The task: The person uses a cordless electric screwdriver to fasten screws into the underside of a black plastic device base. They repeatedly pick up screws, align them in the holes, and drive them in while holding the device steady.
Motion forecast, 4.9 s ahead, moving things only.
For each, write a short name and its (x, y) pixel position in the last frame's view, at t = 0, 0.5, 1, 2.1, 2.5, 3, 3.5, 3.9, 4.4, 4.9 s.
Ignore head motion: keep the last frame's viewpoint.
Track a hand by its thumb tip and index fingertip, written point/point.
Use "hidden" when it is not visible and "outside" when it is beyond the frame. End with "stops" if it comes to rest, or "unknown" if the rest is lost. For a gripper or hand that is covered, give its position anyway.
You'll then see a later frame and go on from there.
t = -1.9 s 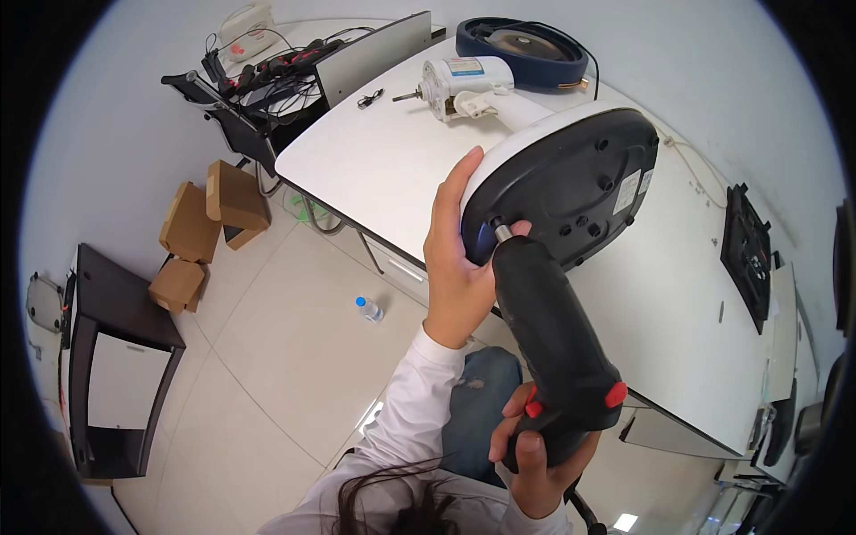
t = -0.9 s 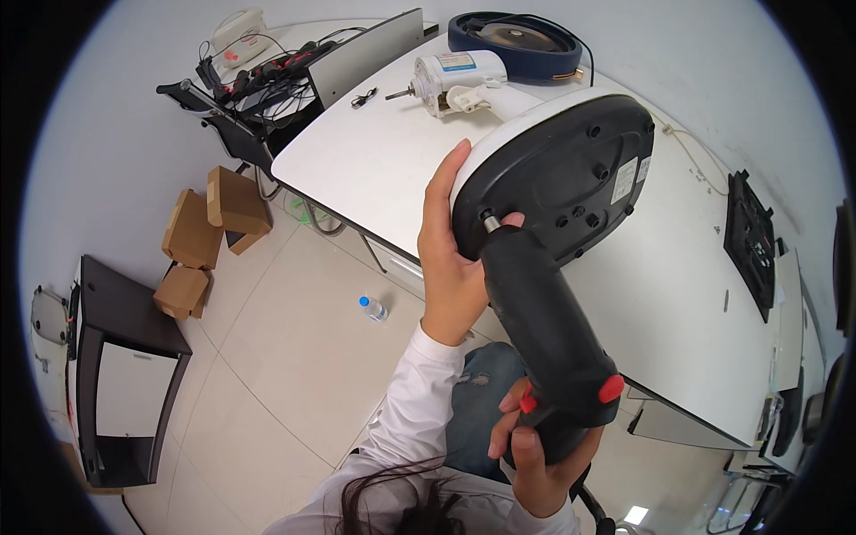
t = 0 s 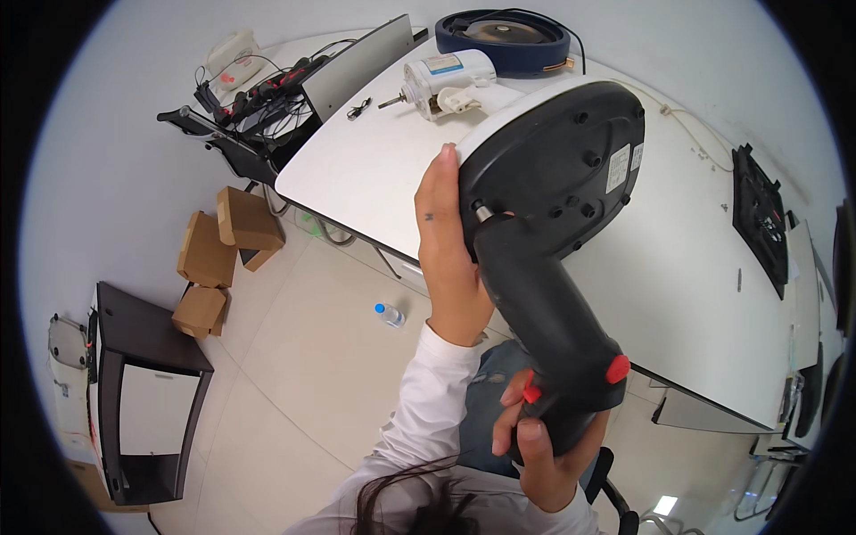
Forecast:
black and red cordless screwdriver: (551, 325) (544, 320) (537, 323) (528, 326) (535, 327) (537, 327) (543, 327) (545, 327) (689, 227) (674, 148)
white fan body with black base: (551, 160) (552, 160) (549, 161) (548, 163) (548, 162) (545, 162) (547, 160) (548, 160) (544, 178) (555, 175)
left hand: (505, 207)/(444, 147) (495, 206)/(445, 144) (492, 203)/(433, 149) (490, 192)/(426, 151) (484, 201)/(431, 151) (489, 204)/(430, 157) (494, 203)/(431, 154) (492, 203)/(430, 155) (481, 211)/(445, 157) (483, 210)/(457, 160)
right hand: (509, 424)/(566, 349) (497, 422)/(558, 347) (493, 424)/(552, 351) (493, 432)/(541, 360) (492, 443)/(556, 347) (503, 428)/(546, 351) (508, 425)/(558, 350) (537, 425)/(557, 336) (657, 285)/(670, 223) (658, 173)/(649, 142)

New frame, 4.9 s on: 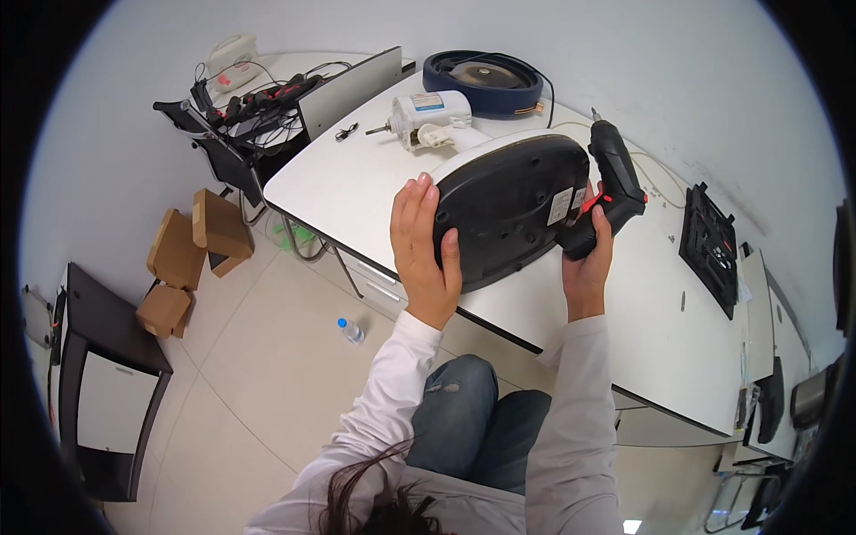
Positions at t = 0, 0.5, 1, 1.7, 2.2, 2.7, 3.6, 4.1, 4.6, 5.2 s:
black and red cordless screwdriver: (618, 185) (608, 179) (619, 198) (609, 199) (606, 267) (490, 318) (484, 316) (487, 319) (485, 321) (533, 299)
left hand: (451, 226)/(434, 185) (452, 224)/(434, 183) (451, 221)/(429, 182) (450, 223)/(428, 183) (446, 220)/(408, 184) (443, 218)/(398, 184) (454, 223)/(399, 190) (449, 231)/(394, 197) (454, 233)/(399, 194) (478, 244)/(442, 203)
right hand: (601, 204)/(598, 179) (590, 200)/(590, 177) (591, 229)/(607, 207) (582, 230)/(595, 206) (562, 308)/(584, 274) (478, 385)/(489, 346) (448, 390)/(477, 347) (450, 391)/(478, 357) (454, 396)/(484, 344) (504, 367)/(524, 333)

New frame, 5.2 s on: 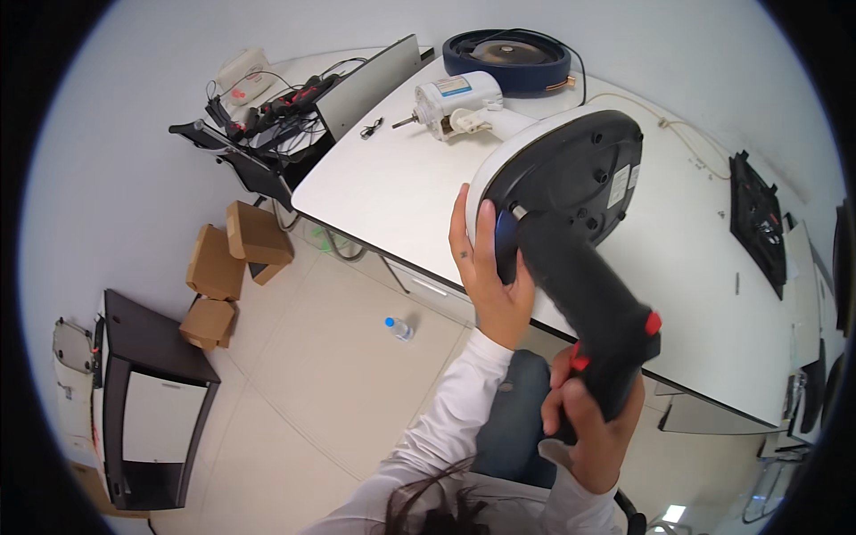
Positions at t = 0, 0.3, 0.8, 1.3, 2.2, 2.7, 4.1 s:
black and red cordless screwdriver: (593, 304) (656, 268) (655, 271) (649, 276) (678, 293) (697, 314) (679, 290)
white fan body with black base: (559, 179) (580, 173) (578, 183) (572, 188) (568, 192) (563, 206) (549, 201)
left hand: (526, 241)/(482, 199) (563, 232)/(561, 188) (556, 249)/(530, 214) (554, 260)/(528, 216) (582, 262)/(560, 233) (596, 279)/(581, 244) (580, 230)/(551, 203)
right hand: (562, 383)/(583, 341) (659, 340)/(645, 297) (660, 346)/(641, 300) (651, 347)/(638, 302) (688, 367)/(665, 313) (705, 388)/(682, 332) (669, 373)/(665, 308)

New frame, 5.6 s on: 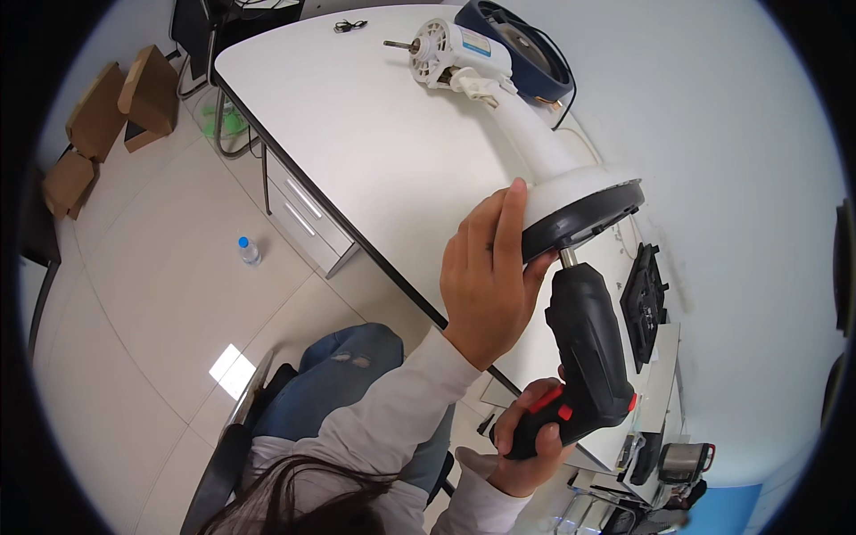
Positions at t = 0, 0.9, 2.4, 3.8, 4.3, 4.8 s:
black and red cordless screwdriver: (588, 358) (563, 352) (517, 351) (556, 353) (563, 347) (564, 348)
left hand: (548, 247)/(517, 182) (517, 234)/(497, 170) unknown
right hand: (557, 427)/(543, 379) (527, 424)/(535, 369) (474, 435)/(486, 386) (526, 427)/(534, 376) (531, 422)/(541, 378) (531, 421)/(545, 376)

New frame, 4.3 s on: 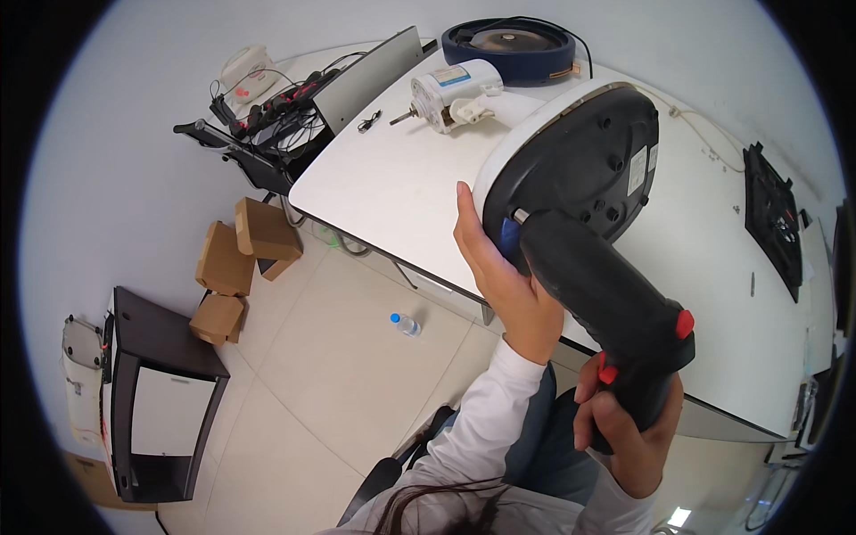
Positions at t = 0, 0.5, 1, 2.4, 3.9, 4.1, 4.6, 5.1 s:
black and red cordless screwdriver: (613, 308) (612, 309) (606, 313) (604, 310) (599, 337) (645, 331) (716, 290) (682, 218)
white fan body with black base: (568, 169) (566, 169) (569, 167) (569, 169) (573, 172) (580, 176) (599, 188) (600, 191)
left hand: (544, 220)/(454, 187) (545, 222)/(460, 187) (544, 221)/(463, 186) (546, 216)/(463, 184) (527, 227)/(472, 182) (529, 227)/(499, 177) (531, 203)/(513, 148) (574, 157)/(559, 97)
right hand: (590, 402)/(601, 350) (590, 402)/(607, 347) (584, 404)/(611, 342) (583, 400)/(610, 342) (568, 421)/(593, 369) (601, 415)/(625, 363) (691, 332)/(686, 284) (662, 235)/(650, 216)

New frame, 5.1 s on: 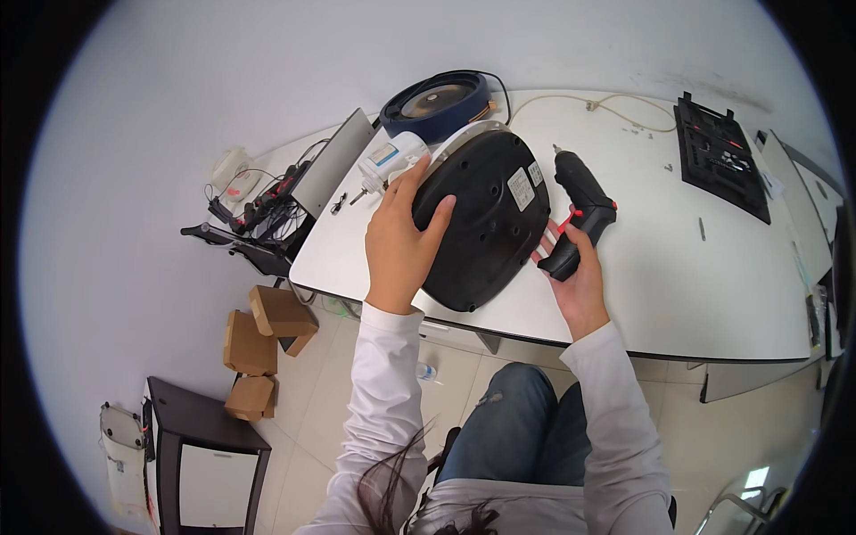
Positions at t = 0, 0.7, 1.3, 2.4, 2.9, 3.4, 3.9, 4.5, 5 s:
black and red cordless screwdriver: (586, 203) (578, 202) (566, 205) (598, 247) (598, 256) stops
white fan body with black base: (479, 214) (476, 210) (475, 213) (473, 214) (462, 213) (456, 215) (458, 215) (465, 203) (443, 205)
left hand: (450, 198)/(428, 160) (429, 198)/(414, 163) (422, 198)/(410, 167) (421, 190)/(413, 160) (414, 202)/(405, 173) (385, 214)/(378, 183) (389, 219)/(371, 191) (405, 213)/(395, 192) (408, 219)/(394, 183)
right hand: (570, 225)/(567, 212) (556, 222)/(560, 205) (546, 225)/(549, 205) (605, 281)/(615, 248) (671, 180)/(669, 160) (678, 169)/(677, 150) (681, 137)/(676, 123) (640, 138)/(643, 135) (646, 148)/(644, 142)

